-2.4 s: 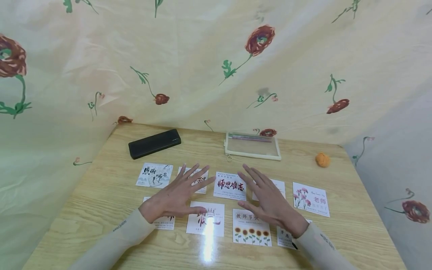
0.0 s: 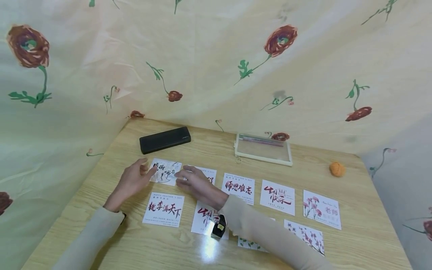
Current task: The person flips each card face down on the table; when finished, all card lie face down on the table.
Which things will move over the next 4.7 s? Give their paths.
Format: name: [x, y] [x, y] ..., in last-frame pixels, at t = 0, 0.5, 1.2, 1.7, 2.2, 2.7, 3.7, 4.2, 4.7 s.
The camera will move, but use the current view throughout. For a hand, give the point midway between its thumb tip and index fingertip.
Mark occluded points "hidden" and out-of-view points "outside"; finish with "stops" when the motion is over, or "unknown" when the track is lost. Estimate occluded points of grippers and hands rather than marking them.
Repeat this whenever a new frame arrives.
left hand: [158, 162] [161, 165] [170, 168] [174, 168] [159, 160] [155, 163] [157, 167] [160, 163] [182, 166]
right hand: [187, 171] [182, 173] [183, 165] [178, 165] [184, 165] [185, 164] [185, 166] [187, 163] [205, 161]

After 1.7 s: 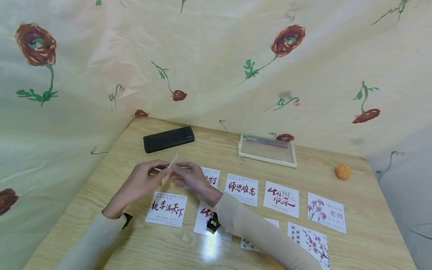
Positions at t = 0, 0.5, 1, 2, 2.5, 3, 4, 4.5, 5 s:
left hand: [177, 167] [162, 159] [158, 162] [161, 167] [163, 162] [185, 166] [201, 173] [202, 174] [205, 177]
right hand: [182, 165] [187, 165] [188, 164] [188, 166] [191, 163] [209, 161] [227, 176] stops

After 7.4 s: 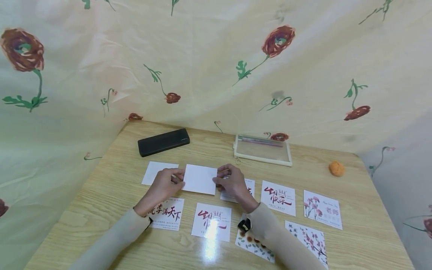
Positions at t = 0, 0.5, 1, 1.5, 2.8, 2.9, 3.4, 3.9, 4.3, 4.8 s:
left hand: [192, 178] [191, 184] [191, 183] [192, 181] [228, 181] [230, 182] [236, 185] [238, 185] stops
right hand: [222, 176] [222, 176] [221, 176] [221, 176] [261, 185] [264, 187] stops

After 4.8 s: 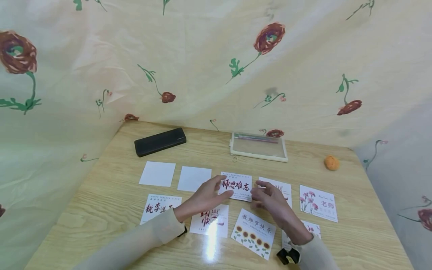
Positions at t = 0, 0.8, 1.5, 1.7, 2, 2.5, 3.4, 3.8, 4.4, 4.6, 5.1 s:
left hand: [236, 183] [243, 178] [231, 173] [230, 174] [229, 178] [230, 182] [232, 181] [247, 183] [272, 190] [275, 190] [276, 191]
right hand: [261, 186] [246, 181] [252, 179] [255, 180] [257, 181] [256, 179] [263, 180] [279, 183] [296, 190] [298, 192] [299, 193]

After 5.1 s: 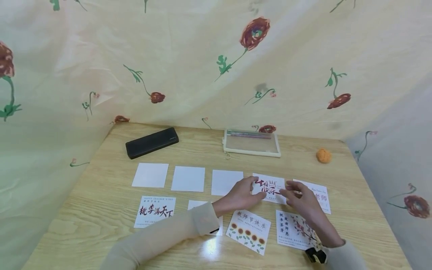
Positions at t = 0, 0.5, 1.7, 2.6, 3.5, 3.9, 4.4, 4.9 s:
left hand: [269, 186] [270, 187] [278, 180] [262, 178] [265, 190] [265, 183] [271, 181] [296, 192]
right hand: [291, 186] [293, 186] [279, 185] [287, 183] [291, 184] [293, 184] [306, 184] [326, 189]

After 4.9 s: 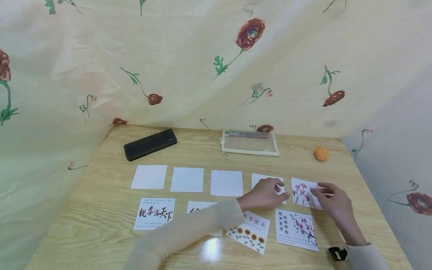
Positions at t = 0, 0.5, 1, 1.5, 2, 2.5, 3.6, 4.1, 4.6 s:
left hand: [294, 191] [310, 193] [315, 194] [315, 194] [317, 196] [318, 188] [305, 187] [304, 197] [310, 194]
right hand: [324, 186] [335, 190] [336, 191] [339, 191] [345, 189] [332, 186] [330, 190] [333, 193] [337, 194]

